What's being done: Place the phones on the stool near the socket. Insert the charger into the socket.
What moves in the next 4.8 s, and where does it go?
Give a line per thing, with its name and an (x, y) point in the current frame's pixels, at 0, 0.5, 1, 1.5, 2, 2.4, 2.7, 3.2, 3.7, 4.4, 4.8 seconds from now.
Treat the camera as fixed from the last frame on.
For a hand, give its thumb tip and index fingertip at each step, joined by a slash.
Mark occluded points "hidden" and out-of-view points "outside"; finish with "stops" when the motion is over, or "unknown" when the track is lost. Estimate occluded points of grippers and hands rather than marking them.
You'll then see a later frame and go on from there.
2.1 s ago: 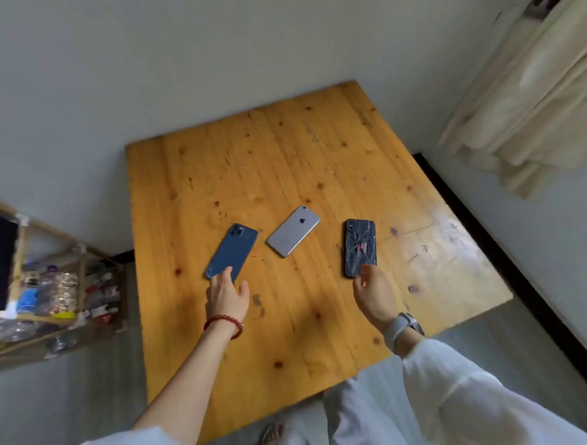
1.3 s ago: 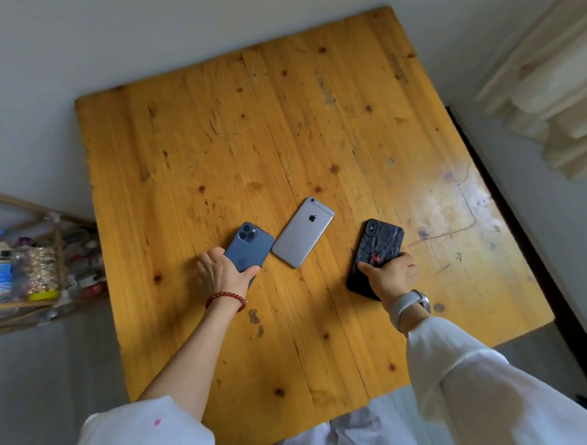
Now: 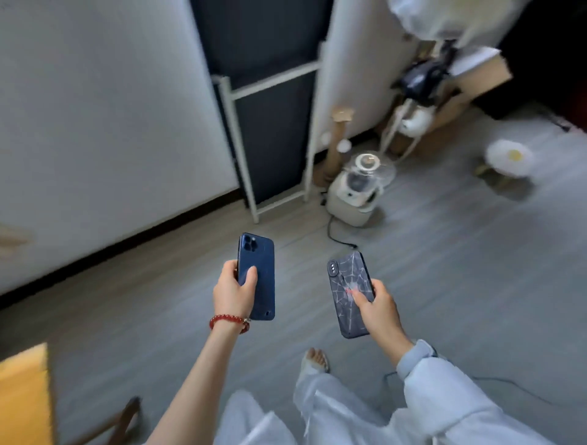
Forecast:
blue phone: (257, 276) (476, 174) outside outside outside outside outside outside stops
black phone with spider case: (352, 294) (547, 228) outside outside outside outside outside stops
left hand: (250, 267)/(249, 269) (473, 168)/(464, 168) outside outside outside outside outside outside outside outside outside
right hand: (351, 285)/(356, 286) (545, 227)/(546, 232) outside outside outside outside outside outside outside outside outside

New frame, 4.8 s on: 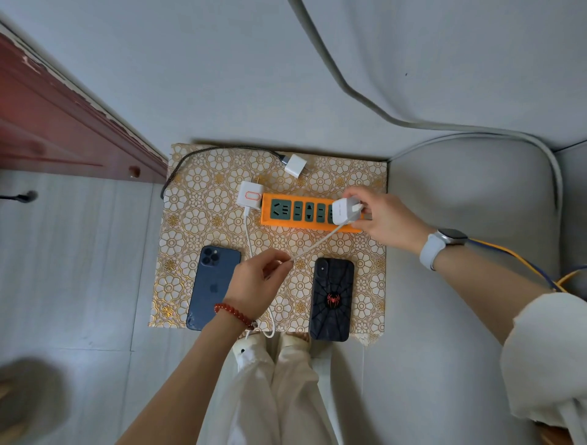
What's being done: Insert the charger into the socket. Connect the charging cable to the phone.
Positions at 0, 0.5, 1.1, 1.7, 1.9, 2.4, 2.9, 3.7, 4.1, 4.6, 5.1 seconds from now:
black phone with spider case: (332, 299) (332, 299) (332, 299) (332, 299) (332, 299) (332, 299) (332, 299) (333, 299) (340, 304) (322, 293) (324, 288)
off-white charging cable: (288, 261) (279, 258) (256, 295) (318, 305) (287, 341) (261, 366) (273, 401) (296, 274) (294, 274) (324, 350) (321, 348)
left hand: (290, 262)/(292, 263) (278, 259)/(281, 261) (257, 293)/(263, 303) (305, 370)/(315, 369) (243, 309)/(249, 327) (190, 322)/(201, 323) (227, 388)/(233, 388) (324, 308)/(317, 283) (333, 305)/(323, 295) (313, 292)/(320, 289) (314, 288)/(320, 283)
right hand: (351, 225)/(341, 197) (335, 218)/(326, 191) (320, 311)/(311, 271) (357, 254)/(340, 258) (299, 325)/(269, 339) (370, 355)/(368, 357) (432, 310)/(433, 324) (363, 304)/(350, 316) (369, 307)/(354, 304) (360, 347)/(349, 362) (340, 337)/(330, 361)

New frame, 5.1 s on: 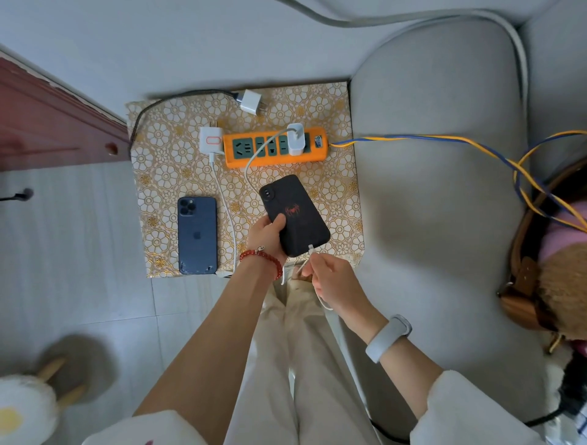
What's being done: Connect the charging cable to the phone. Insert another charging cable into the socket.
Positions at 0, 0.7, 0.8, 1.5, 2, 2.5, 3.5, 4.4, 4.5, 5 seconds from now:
black phone with spider case: (294, 215) (295, 217) (294, 219) (310, 218) (337, 203) (329, 205) stops
white charger plug with orange mark: (211, 139) (211, 139) (211, 139) (211, 139) (211, 139) (211, 139) (211, 139) (260, 144) (267, 141) (275, 140)
off-white charging cable: (301, 269) (301, 268) (301, 268) (316, 287) (279, 215) (292, 236) (307, 259) stops
white charging cable: (233, 229) (233, 229) (233, 229) (233, 229) (233, 229) (233, 229) (233, 229) (229, 201) (227, 191) (233, 187)
left hand: (285, 217)/(291, 210) (286, 220)/(291, 213) (285, 221)/(289, 214) (295, 229)/(303, 227) (263, 188)/(254, 169) (291, 216)/(296, 217) (205, 243)/(173, 210) (207, 203)/(213, 203) (204, 192)/(211, 192) (212, 187)/(219, 188)
right hand: (314, 254)/(304, 274) (314, 256)/(309, 277) (311, 257)/(306, 278) (298, 252)/(317, 204) (319, 232)/(303, 197) (328, 213)/(325, 196) (220, 178)/(201, 169) (267, 129)/(268, 126) (272, 124)/(275, 122) (289, 126)/(284, 121)

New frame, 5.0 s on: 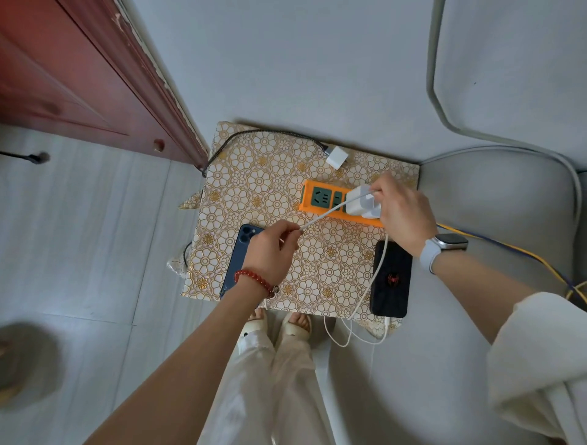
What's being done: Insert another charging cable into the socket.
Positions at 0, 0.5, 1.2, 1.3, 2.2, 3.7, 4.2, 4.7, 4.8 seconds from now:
white charging cable: (301, 229) (295, 227) (282, 229) (282, 229) (288, 224) (301, 197) (298, 195) (304, 193) (304, 193)
left hand: (296, 229)/(300, 232) (290, 228)/(295, 230) (275, 233)/(279, 232) (275, 233)/(278, 231) (284, 226)/(287, 226) (295, 196)/(300, 198) (292, 195)/(298, 197) (298, 192)/(304, 193) (297, 193)/(304, 194)
right hand: (382, 195)/(379, 190) (370, 199)/(370, 191) (360, 202)/(362, 194) (361, 205)/(363, 199) (364, 195)/(366, 187) (372, 186)/(367, 184) (366, 180)/(362, 178) (371, 189)/(366, 183) (372, 189)/(367, 183)

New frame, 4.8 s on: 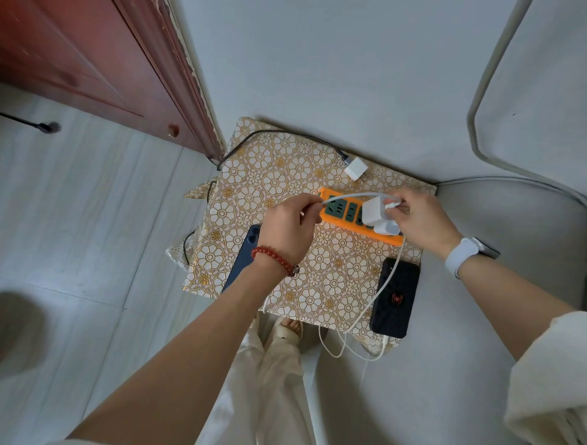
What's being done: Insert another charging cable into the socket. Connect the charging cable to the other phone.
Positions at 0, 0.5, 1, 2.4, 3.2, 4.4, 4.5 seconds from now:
white charging cable: (323, 203) (308, 205) (298, 244) (272, 283) (147, 380) (231, 356) (257, 365)
left hand: (316, 202)/(322, 203) (300, 201)/(306, 203) (295, 242)/(295, 256) (259, 273)/(272, 265) (278, 346)/(275, 309) (213, 357)/(217, 320) (265, 382)/(271, 339)
right hand: (390, 205)/(385, 199) (368, 214)/(370, 194) (376, 220)/(390, 191) (338, 348)/(327, 383) (318, 375)/(316, 387) (332, 364)/(322, 366) (308, 370)/(298, 371)

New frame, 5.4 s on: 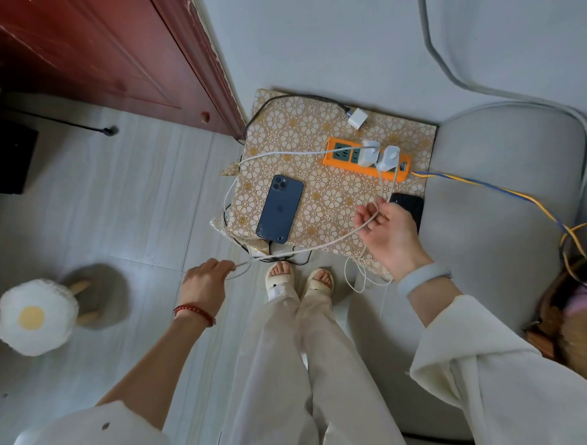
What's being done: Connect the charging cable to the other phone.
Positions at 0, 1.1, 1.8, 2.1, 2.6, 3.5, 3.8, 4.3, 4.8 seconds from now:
blue phone: (280, 208) (285, 198) (305, 212) (311, 207) (316, 208) (318, 207) (324, 211) (344, 228) (382, 219)
off-white charging cable: (356, 275) (356, 275) (356, 275) (356, 275) (356, 275) (356, 275) (356, 275) (388, 236) (422, 233)
white charging cable: (257, 260) (247, 160) (251, 167) (250, 167) (251, 168) (253, 166) (255, 163) stops
left hand: (220, 272)/(230, 270) (297, 225)/(263, 207) (303, 222)/(304, 221) (309, 212)/(308, 210) (314, 212)/(312, 207) (317, 214)/(313, 209) (324, 223)/(317, 218) (327, 242)/(326, 235) (361, 233)/(352, 219)
right hand: (373, 206)/(371, 202) (338, 221)/(328, 221) (330, 250)/(323, 266) (326, 247)/(320, 258) (332, 245)/(327, 257) (333, 245)/(324, 254) (336, 248)/(328, 262) (371, 235)/(380, 227) (401, 235)/(396, 236)

